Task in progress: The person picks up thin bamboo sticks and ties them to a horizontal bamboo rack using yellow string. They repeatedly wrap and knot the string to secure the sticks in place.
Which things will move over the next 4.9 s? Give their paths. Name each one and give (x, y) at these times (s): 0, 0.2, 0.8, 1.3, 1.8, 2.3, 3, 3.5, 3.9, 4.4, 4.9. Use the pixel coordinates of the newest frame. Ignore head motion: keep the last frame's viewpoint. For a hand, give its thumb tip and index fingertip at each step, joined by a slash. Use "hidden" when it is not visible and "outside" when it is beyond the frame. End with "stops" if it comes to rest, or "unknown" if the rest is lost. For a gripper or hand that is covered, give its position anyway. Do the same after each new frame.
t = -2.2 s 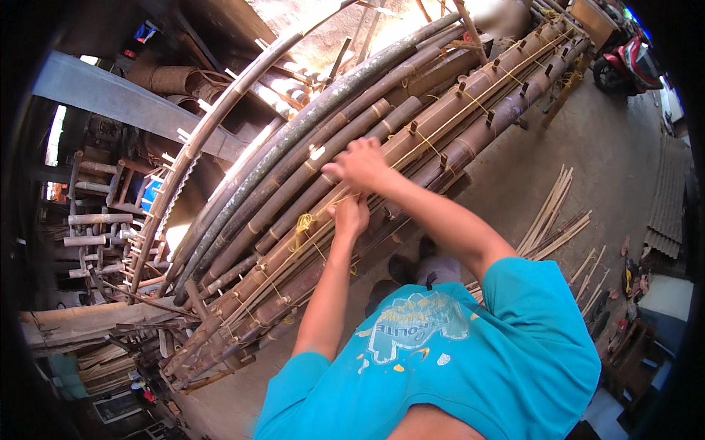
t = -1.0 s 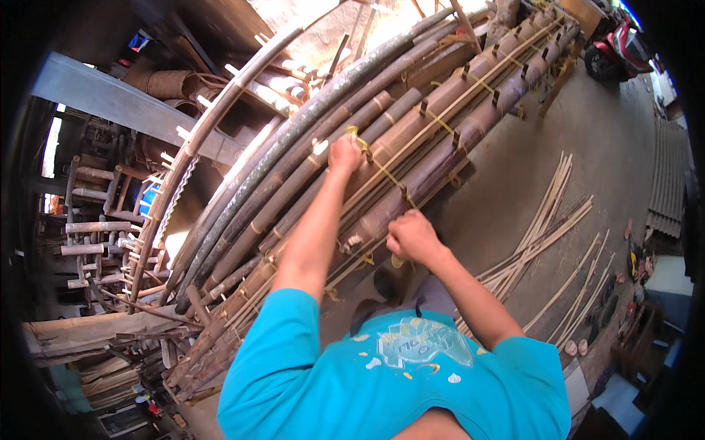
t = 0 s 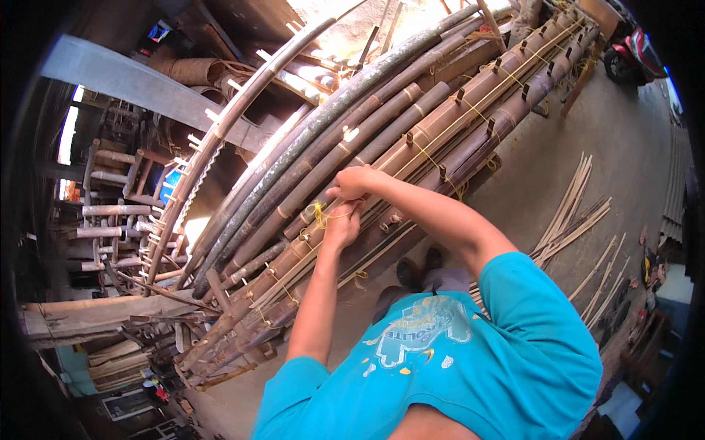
yellow string: (344, 209) (372, 216) (371, 211) (319, 255) stops
yellow string: (311, 246) (311, 246) (305, 249) (300, 250) (309, 262) (320, 254) (289, 284) (268, 294) (286, 294) (286, 289) (283, 282)
left hand: (362, 206)/(362, 203) (362, 206)/(363, 206) (335, 168)/(334, 173) (325, 254)/(317, 244) (317, 248)/(319, 246) (298, 205)/(299, 206) (288, 288)/(286, 281) (289, 278)/(290, 274) (282, 275)/(287, 274) (247, 288)/(259, 280) (252, 240)/(256, 231)
right hand: (324, 185)/(337, 181) (367, 249)/(382, 253) (371, 266)/(379, 264) (307, 262)/(305, 268) (302, 285)/(319, 289) (344, 301)/(350, 298) (328, 317)/(325, 307) (252, 270)/(268, 264) (296, 327)/(308, 328) (297, 326)/(308, 327) (303, 324)/(315, 324)

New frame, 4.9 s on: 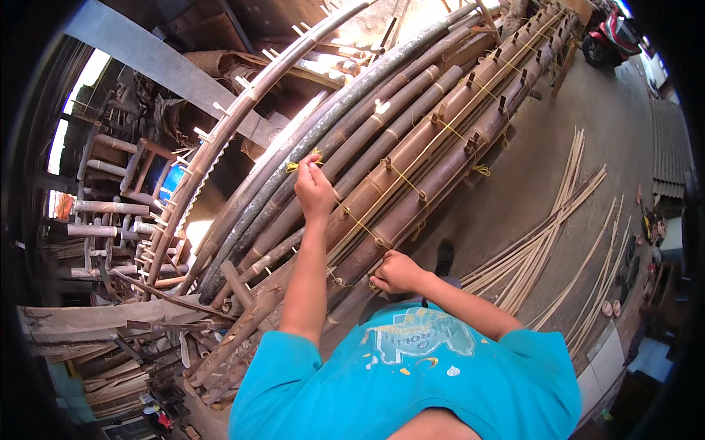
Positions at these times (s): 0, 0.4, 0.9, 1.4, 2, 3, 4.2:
thin bamboo stick: hidden hidden hidden hidden hidden (541, 223) (578, 149)
yellow string: (334, 277) (334, 277) (284, 302) (298, 311) (448, 298) hidden hidden
left hand: (316, 176)/(318, 168) (295, 219)/(288, 210) (327, 264)/(323, 261) (318, 259)/(323, 261) (211, 185)/(211, 189) (528, 252)/(524, 238) (426, 259)/(428, 259)
right hand: (374, 281)/(387, 280) (366, 295)/(363, 286) (267, 285)/(273, 285) (340, 317)/(359, 314) (412, 258)/(404, 270) (533, 227)/(538, 230) (626, 80)/(621, 71)

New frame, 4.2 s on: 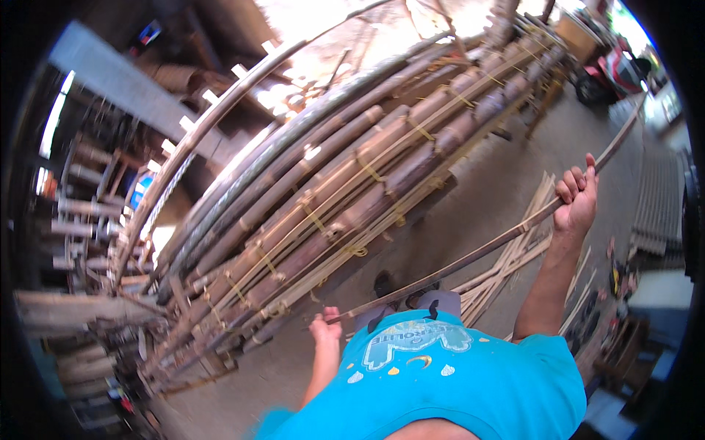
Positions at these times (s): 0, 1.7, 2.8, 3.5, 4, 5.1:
thin bamboo stick: (485, 250) (359, 166) (488, 77) (508, 69) (533, 54) (543, 30)
left hand: (317, 313)/(322, 312) (302, 208)/(303, 206) (439, 108)/(429, 121) (461, 87)/(452, 86) (528, 54)/(524, 59) (550, 40)/(547, 39)
right hand: (594, 170)/(588, 156) (398, 120)/(385, 127) (535, 55)/(530, 52) (554, 50)/(556, 47) (555, 50)/(557, 48) (567, 30)/(564, 27)

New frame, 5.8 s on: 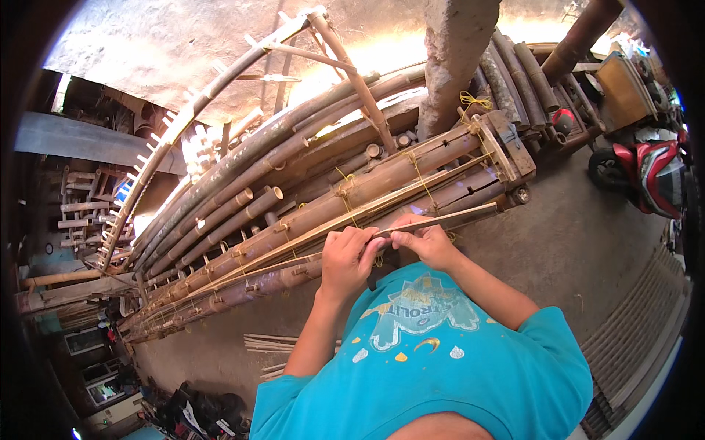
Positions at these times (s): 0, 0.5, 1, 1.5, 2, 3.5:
thin bamboo stick: (295, 262) (305, 245) (332, 224) (326, 232) (324, 229) (330, 224)
left hand: (380, 242)/(376, 231) (377, 216)/(374, 211) (401, 190)/(399, 187) (393, 192)/(391, 189) (394, 193)/(393, 187) (402, 195)/(402, 189)
right hand: (396, 236)/(390, 233) (426, 201)/(414, 208) (462, 209)/(452, 209) (477, 177)/(480, 164) (474, 163)/(471, 159) (480, 161)/(474, 159)

